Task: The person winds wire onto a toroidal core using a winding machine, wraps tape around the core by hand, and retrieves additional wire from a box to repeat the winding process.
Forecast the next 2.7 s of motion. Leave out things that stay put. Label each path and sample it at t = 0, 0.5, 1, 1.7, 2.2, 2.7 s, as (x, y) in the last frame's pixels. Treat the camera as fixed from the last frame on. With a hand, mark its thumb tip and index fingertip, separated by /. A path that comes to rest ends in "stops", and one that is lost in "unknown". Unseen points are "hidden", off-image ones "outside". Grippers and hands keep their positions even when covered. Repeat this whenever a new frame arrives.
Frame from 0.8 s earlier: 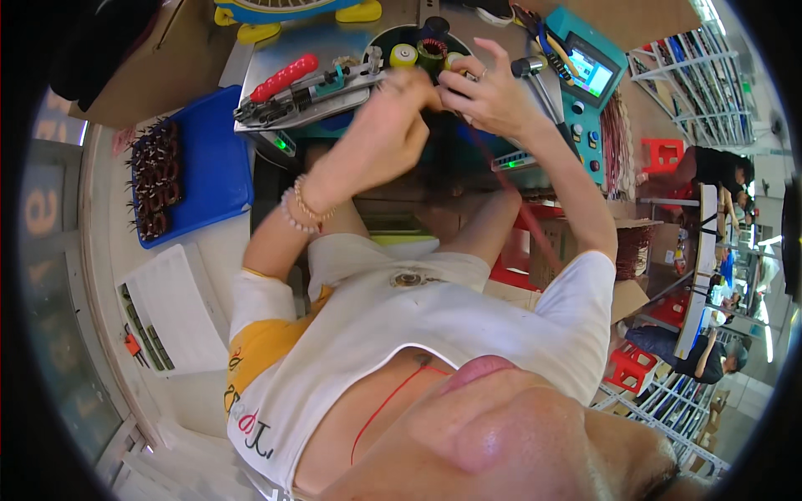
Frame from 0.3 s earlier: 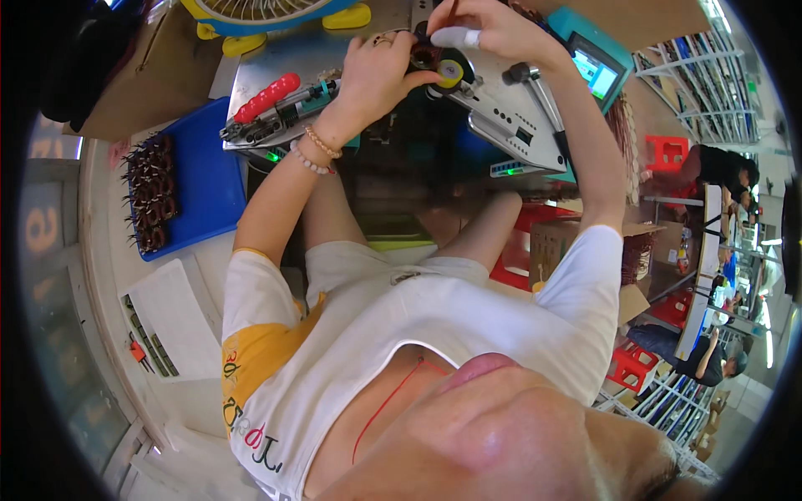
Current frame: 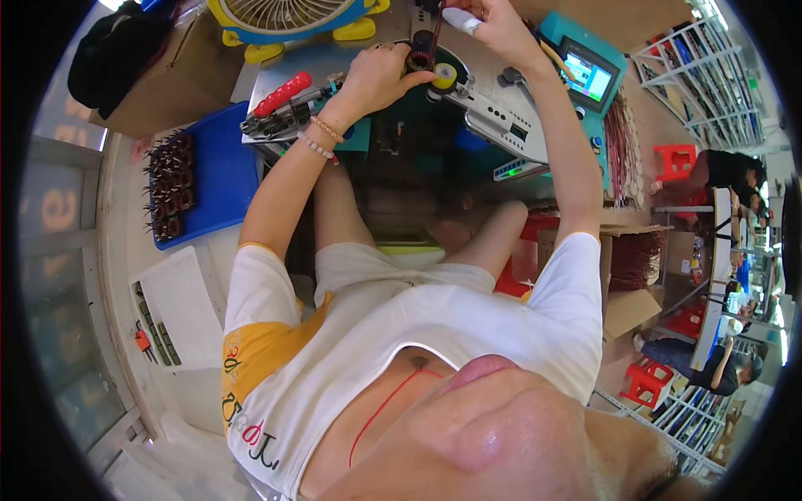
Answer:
red copper wire: (439, 19) (433, 16) (445, 18) (402, 126) (433, 119) (438, 130)
right hand: (449, 12)/(445, 4) (441, 13)/(433, 12) (404, 8)/(401, 6) (405, 113)/(403, 116) (415, 15)/(414, 18) (462, 109)/(452, 106)

